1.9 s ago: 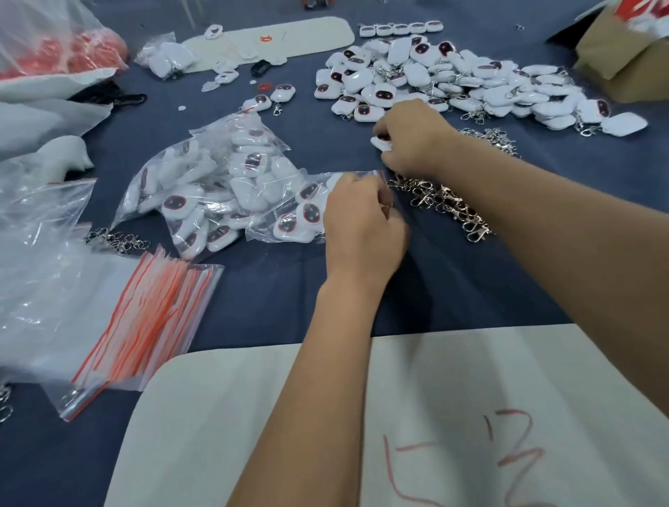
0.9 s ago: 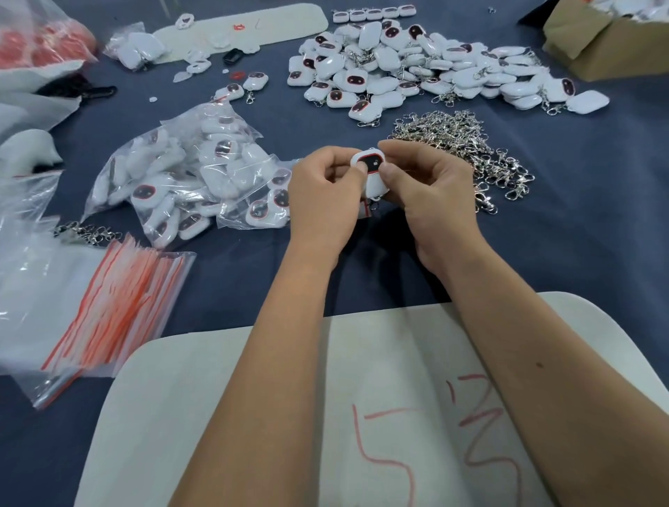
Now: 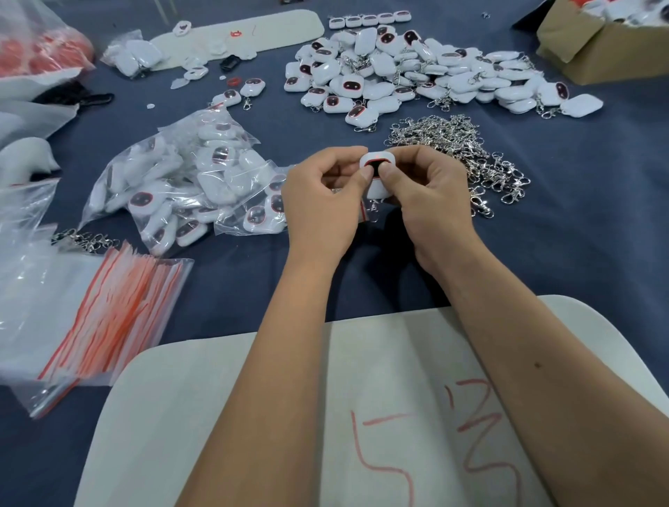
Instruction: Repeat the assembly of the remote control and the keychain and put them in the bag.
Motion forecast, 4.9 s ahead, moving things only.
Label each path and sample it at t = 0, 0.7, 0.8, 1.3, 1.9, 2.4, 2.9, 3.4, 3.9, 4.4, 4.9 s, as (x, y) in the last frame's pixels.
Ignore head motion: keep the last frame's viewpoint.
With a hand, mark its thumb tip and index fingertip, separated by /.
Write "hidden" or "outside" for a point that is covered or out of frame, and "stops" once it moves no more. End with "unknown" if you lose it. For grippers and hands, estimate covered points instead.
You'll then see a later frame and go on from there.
clear zip bag of white remotes: (263, 205) (270, 203) (267, 205) (259, 207) (263, 205) (295, 203) (267, 212) (264, 215) (259, 218) (265, 214) (268, 214)
white remote keychain: (376, 174) (380, 161) (376, 163) (371, 169) hidden hidden hidden hidden hidden hidden hidden
white remote keychain: (361, 116) (361, 116) (361, 116) (361, 116) (361, 116) (353, 118) (370, 125) (366, 170) (362, 177) (373, 170) (376, 167)
left hand: (364, 171)/(363, 154) (356, 184)/(332, 172) (347, 183)/(328, 175) (330, 174)/(339, 179) (346, 155)/(343, 158) (378, 205)/(392, 201) (343, 154)/(345, 160) (364, 167)/(365, 165) (356, 168)/(358, 164) (361, 177)/(363, 155) (365, 170)/(364, 151)
right hand: (384, 169)/(379, 164) (381, 168)/(373, 158) (378, 168)/(369, 156) (379, 169)/(384, 157) (372, 191)/(349, 192) (367, 131)/(347, 108) (355, 138)/(364, 107) (364, 187)/(360, 163) (376, 174)/(356, 167) (379, 161)/(368, 166) (383, 158)/(369, 162)

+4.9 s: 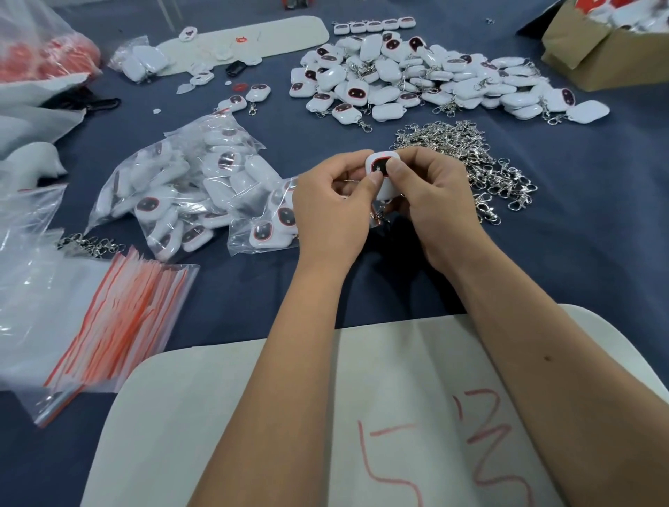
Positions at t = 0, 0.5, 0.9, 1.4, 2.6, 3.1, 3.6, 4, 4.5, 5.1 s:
clear zip bag of white remotes: (274, 220) (270, 220) (263, 221) (258, 222) (292, 214) (269, 219) stops
white remote keychain: (383, 174) (384, 161) (387, 158) (364, 164) hidden hidden hidden hidden hidden hidden
white remote keychain: (384, 95) (384, 95) (384, 95) (384, 95) (374, 94) (387, 166) (388, 185) (382, 187) (366, 174) (384, 171)
left hand: (371, 176)/(370, 157) (348, 177)/(344, 175) (337, 189)/(330, 187) (330, 168)/(334, 162) (383, 206)/(390, 203) (352, 168)/(357, 170) (374, 175)/(382, 175) (376, 175)/(381, 173) (356, 165)/(360, 165) (356, 160)/(370, 161)
right hand: (389, 164)/(376, 168) (388, 168)/(379, 161) (390, 166)/(385, 162) (366, 178)/(375, 162) (389, 132)/(371, 116) (394, 156)/(384, 141) (397, 180)/(388, 168) (392, 180)/(383, 169) (380, 184)/(367, 179) (381, 184)/(379, 181)

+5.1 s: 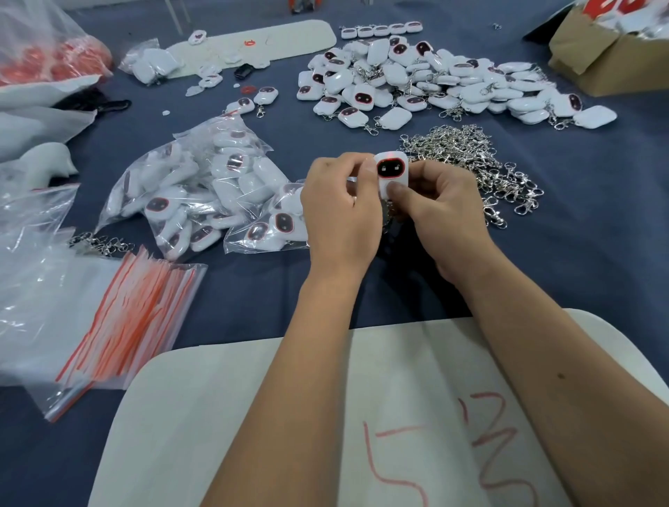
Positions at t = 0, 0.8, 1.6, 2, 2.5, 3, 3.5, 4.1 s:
clear zip bag of white remotes: (278, 220) (264, 224) (283, 219) (278, 221) (294, 223) (285, 226) (279, 229) (278, 230)
white remote keychain: (394, 118) (394, 118) (394, 118) (394, 118) (389, 121) (401, 111) (387, 182) (387, 187)
left hand: (363, 163)/(377, 164) (374, 195)/(339, 189) (361, 168)/(361, 176) (351, 156)/(353, 165) (394, 171)/(391, 188) (377, 181)/(381, 187) (372, 169)/(375, 172) (378, 182)/(383, 173)
right hand: (388, 187)/(386, 184) (402, 168)/(390, 167) (372, 199)/(355, 192) (367, 205)/(354, 200) (402, 139)/(391, 112) (410, 115)/(406, 98) (395, 176)/(391, 167) (394, 181)/(387, 173)

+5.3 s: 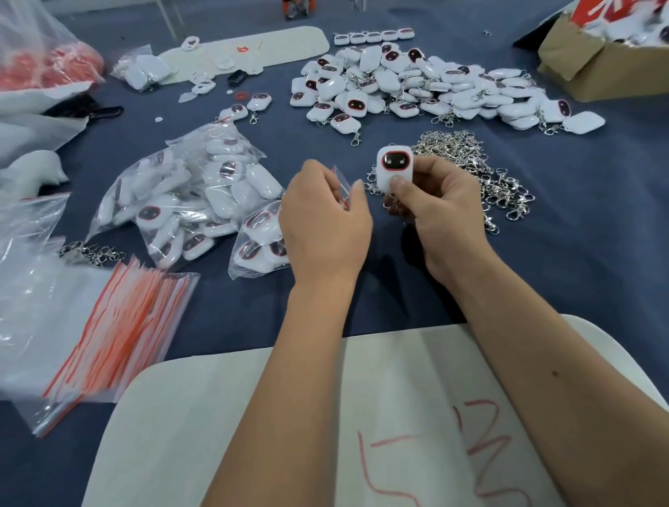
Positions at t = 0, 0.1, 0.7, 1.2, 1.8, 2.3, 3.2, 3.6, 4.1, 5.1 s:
clear zip bag of white remotes: (266, 236) (265, 235) (260, 238) (262, 245) (271, 236) (279, 233) (272, 229) (266, 235) (268, 237) (274, 234)
white remote keychain: (394, 168) (393, 170) (390, 169) (377, 186) hidden hidden hidden hidden hidden hidden
white remote keychain: (345, 123) (345, 123) (345, 123) (345, 123) (345, 123) (345, 123) (381, 174) (360, 181) (369, 186) (393, 178)
left hand: (355, 179)/(336, 190) (369, 188)/(336, 190) (321, 179)/(321, 179) (340, 207)/(333, 211) (359, 173)/(362, 187) (358, 190)/(361, 195) (359, 193)/(367, 196) (364, 174)/(358, 202) (358, 179)/(363, 174) (356, 194)/(360, 189)
right hand: (395, 182)/(392, 171) (395, 183)/(392, 172) (397, 174)/(400, 164) (393, 178)/(390, 178) (364, 188)/(352, 199) (364, 139)/(356, 134) (399, 169)/(392, 152) (380, 185)/(373, 185) (379, 181)/(370, 176) (399, 173)/(391, 176)

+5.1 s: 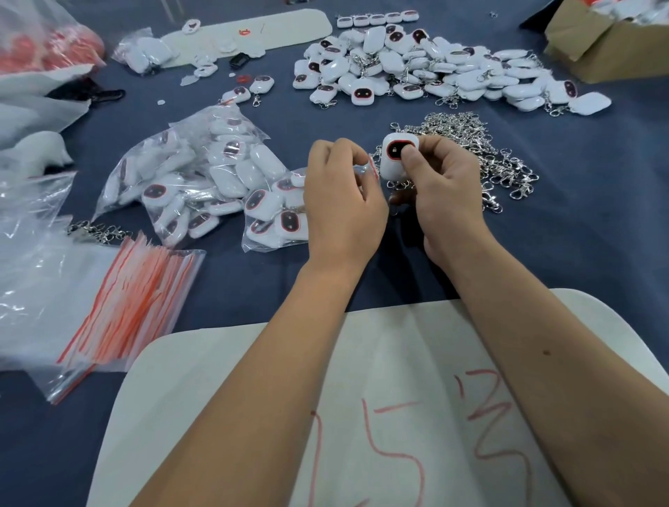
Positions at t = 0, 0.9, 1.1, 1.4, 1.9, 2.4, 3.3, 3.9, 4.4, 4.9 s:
clear zip bag of white remotes: (280, 211) (282, 211) (279, 211) (273, 212) (268, 217) (270, 214) (369, 202) (375, 223) (373, 220) (374, 234)
white remote keychain: (398, 156) (422, 149) (418, 149) (410, 151) (384, 150) (360, 153) hidden hidden hidden hidden
left hand: (362, 171)/(365, 166) (389, 180)/(364, 184) (361, 187)/(358, 191) (342, 176)/(348, 189) (337, 164)/(337, 184) (348, 147)/(344, 169) (323, 111)/(341, 126) (343, 149)/(361, 172) (326, 145)/(339, 158) (359, 167)/(358, 173)
right hand: (404, 150)/(396, 154) (417, 165)/(416, 147) (413, 162)/(413, 148) (407, 164)/(405, 147) (389, 159)/(389, 152) (383, 153)/(372, 156) (364, 173)/(360, 170) (399, 149)/(395, 155) (405, 141)/(406, 154) (375, 162)/(372, 163)

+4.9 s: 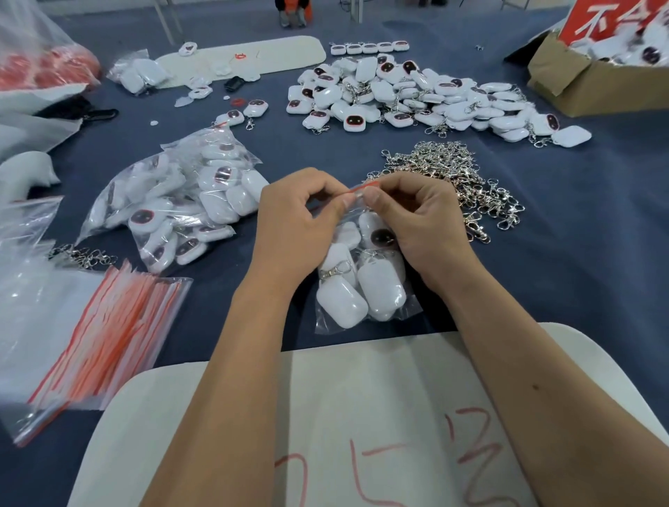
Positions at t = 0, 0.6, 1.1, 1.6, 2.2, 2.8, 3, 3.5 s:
left hand: (349, 197)/(348, 203) (357, 200)/(352, 206) (339, 201)/(335, 206) (329, 200)/(326, 208) (325, 193)/(325, 200) (350, 198)/(346, 205) stops
right hand: (365, 193)/(361, 194) (366, 194)/(367, 196) (379, 186)/(382, 187) (386, 182)/(389, 184) (394, 177)/(396, 182) (372, 190)/(369, 199) (377, 185)/(374, 201) (380, 181)/(378, 195)

